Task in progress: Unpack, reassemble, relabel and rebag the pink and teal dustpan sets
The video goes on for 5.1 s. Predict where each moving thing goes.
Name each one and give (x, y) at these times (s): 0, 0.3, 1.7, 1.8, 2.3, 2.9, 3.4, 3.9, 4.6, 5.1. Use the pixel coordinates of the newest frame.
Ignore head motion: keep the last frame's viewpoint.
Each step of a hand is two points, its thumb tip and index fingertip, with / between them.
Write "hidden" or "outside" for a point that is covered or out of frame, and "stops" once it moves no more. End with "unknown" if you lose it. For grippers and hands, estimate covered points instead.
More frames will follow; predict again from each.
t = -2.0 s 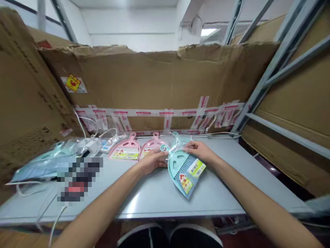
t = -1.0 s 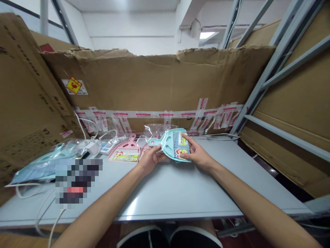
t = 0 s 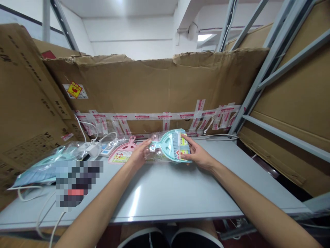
teal dustpan and brush set: (173, 145) (173, 146) (170, 147) (169, 146) (167, 149) (164, 149) (166, 151) (167, 148) (179, 180) (214, 150)
clear plastic bag: (162, 147) (164, 147) (168, 147) (169, 146) (171, 149) (171, 151) (173, 152) (173, 149) (188, 191) (218, 157)
left hand: (153, 140)/(153, 139) (156, 143)/(152, 138) (149, 139)/(156, 139) (148, 139)/(154, 137) (146, 139)/(150, 136) (143, 138)/(147, 136) (146, 139)/(151, 135) (145, 138)/(150, 137) (165, 148)/(171, 148) (157, 143)/(166, 147)
right hand: (181, 157)/(181, 134) (180, 158)/(180, 134) (180, 151)/(183, 130) (184, 145)/(185, 131) (184, 143)/(182, 145) (188, 139)/(185, 144) (182, 147)/(182, 152) (184, 143)/(183, 148) (181, 161)/(175, 153) (216, 141)/(214, 138)

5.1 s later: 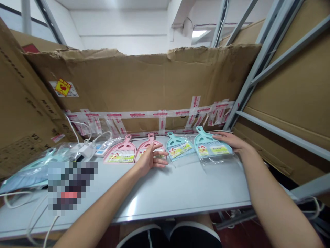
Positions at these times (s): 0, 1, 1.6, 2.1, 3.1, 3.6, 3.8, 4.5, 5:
teal dustpan and brush set: (210, 146) (211, 145) (214, 144) (220, 144) (224, 147) stops
clear plastic bag: (213, 153) (214, 150) (217, 148) (225, 148) (227, 151) stops
teal dustpan and brush set: (179, 147) (179, 147) (179, 146) (188, 146) stops
pink dustpan and brush set: (150, 148) (150, 148) (150, 148) (150, 148) (151, 151) (151, 152) (153, 152) (159, 152) (154, 153)
left hand: (153, 141)/(163, 145) (159, 145)/(161, 149) (154, 149)/(155, 150) (155, 149)/(156, 151) (145, 148)/(148, 148) (110, 136)/(116, 137) (117, 135)/(119, 136) (145, 140)/(147, 140) (144, 141)/(141, 135)
right hand: (211, 137)/(210, 135) (216, 133)/(217, 130) (192, 143)/(188, 142) (202, 147)/(200, 147) (175, 156)/(168, 149) (175, 156)/(169, 155) (175, 151)/(171, 151) (179, 143)/(181, 144) (175, 146)/(177, 144)

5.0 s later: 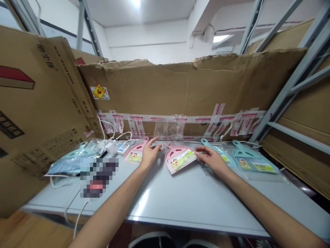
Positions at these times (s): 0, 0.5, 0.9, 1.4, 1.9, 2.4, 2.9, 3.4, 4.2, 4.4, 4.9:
pink dustpan and brush set: (179, 158) (180, 159) (178, 159) (187, 160) (188, 160) (197, 159) (209, 158) (209, 178) (198, 162) (197, 164) (189, 180)
clear plastic bag: (170, 130) (171, 131) (174, 135) (171, 156) (176, 163) (175, 174) (175, 186) (178, 203) (170, 177) (167, 176) (169, 188)
left hand: (163, 144)/(160, 138) (162, 143)/(160, 140) (162, 144)/(156, 133) (160, 146)/(159, 145) (167, 150)/(167, 145) (164, 153)/(167, 151) (167, 161)/(170, 164) (176, 171)/(180, 175) (160, 140)/(159, 138) (167, 146)/(166, 147) (179, 158)/(179, 156)
right hand: (195, 153)/(196, 151) (195, 156)/(195, 151) (192, 157)/(195, 152) (200, 149)/(202, 148) (199, 153)/(202, 147) (207, 146)/(210, 144) (214, 145)/(216, 142) (204, 157)/(204, 154) (205, 148)/(208, 146) (204, 150)/(206, 147) (193, 159)/(194, 157)

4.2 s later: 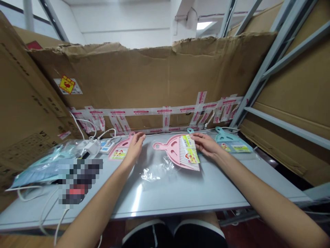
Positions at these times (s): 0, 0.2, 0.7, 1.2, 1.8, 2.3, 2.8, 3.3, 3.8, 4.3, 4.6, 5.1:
pink dustpan and brush set: (182, 152) (181, 154) (174, 170) (172, 161) (172, 156) (171, 150) (172, 150) (172, 156) (172, 154) (174, 161) (173, 154) (175, 150)
clear plastic bag: (157, 169) (155, 169) (156, 181) (148, 167) (157, 158) (162, 154) (164, 153) (166, 160) (168, 158) (169, 163) (169, 157) (175, 151)
left hand: (144, 135)/(144, 133) (152, 139)/(151, 141) (165, 150)/(165, 148) (140, 131)/(142, 136) (159, 144)/(159, 143) (160, 146)/(158, 142) (161, 145)/(161, 140) (159, 146)/(161, 146) (160, 151)/(164, 147) (162, 153)/(168, 145) (159, 150)/(163, 145) (159, 146)/(159, 146)
right hand: (189, 138)/(192, 135) (188, 139)/(190, 136) (178, 150)/(179, 148) (180, 146)/(182, 144) (183, 141)/(186, 139) (185, 138)/(184, 131) (179, 159)/(174, 140) (178, 166)/(172, 142) (180, 152)/(175, 135) (180, 168)/(170, 148) (184, 144)/(180, 135) (184, 142)/(185, 137)

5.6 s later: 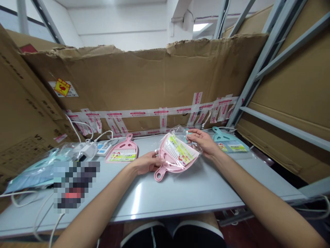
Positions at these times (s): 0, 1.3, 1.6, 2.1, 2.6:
pink dustpan and brush set: (177, 153) (164, 166) (166, 175) (169, 178) (169, 179)
clear plastic bag: (180, 148) (171, 176) (170, 186) (170, 185) (171, 188)
left hand: (166, 162)/(167, 156) (153, 142)/(151, 146) (161, 148)/(157, 153) (165, 147)/(166, 149) (155, 147)/(156, 145)
right hand: (186, 136)/(187, 132) (185, 140)/(180, 142) (173, 151)/(172, 154) (171, 152)/(171, 152) (171, 164)/(166, 164)

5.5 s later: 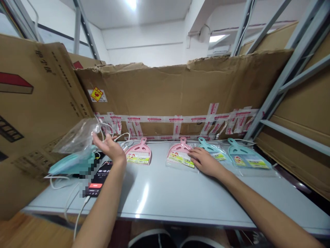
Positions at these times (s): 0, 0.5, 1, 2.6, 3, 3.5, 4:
clear plastic bag: hidden (121, 114) hidden (99, 121) (108, 122) (147, 122) (177, 148)
right hand: (192, 159)/(186, 155) (192, 159)/(187, 155) (192, 160)/(187, 156) (191, 160)/(186, 156) (191, 160)/(186, 156) (191, 154)/(186, 147) (191, 149)/(190, 140)

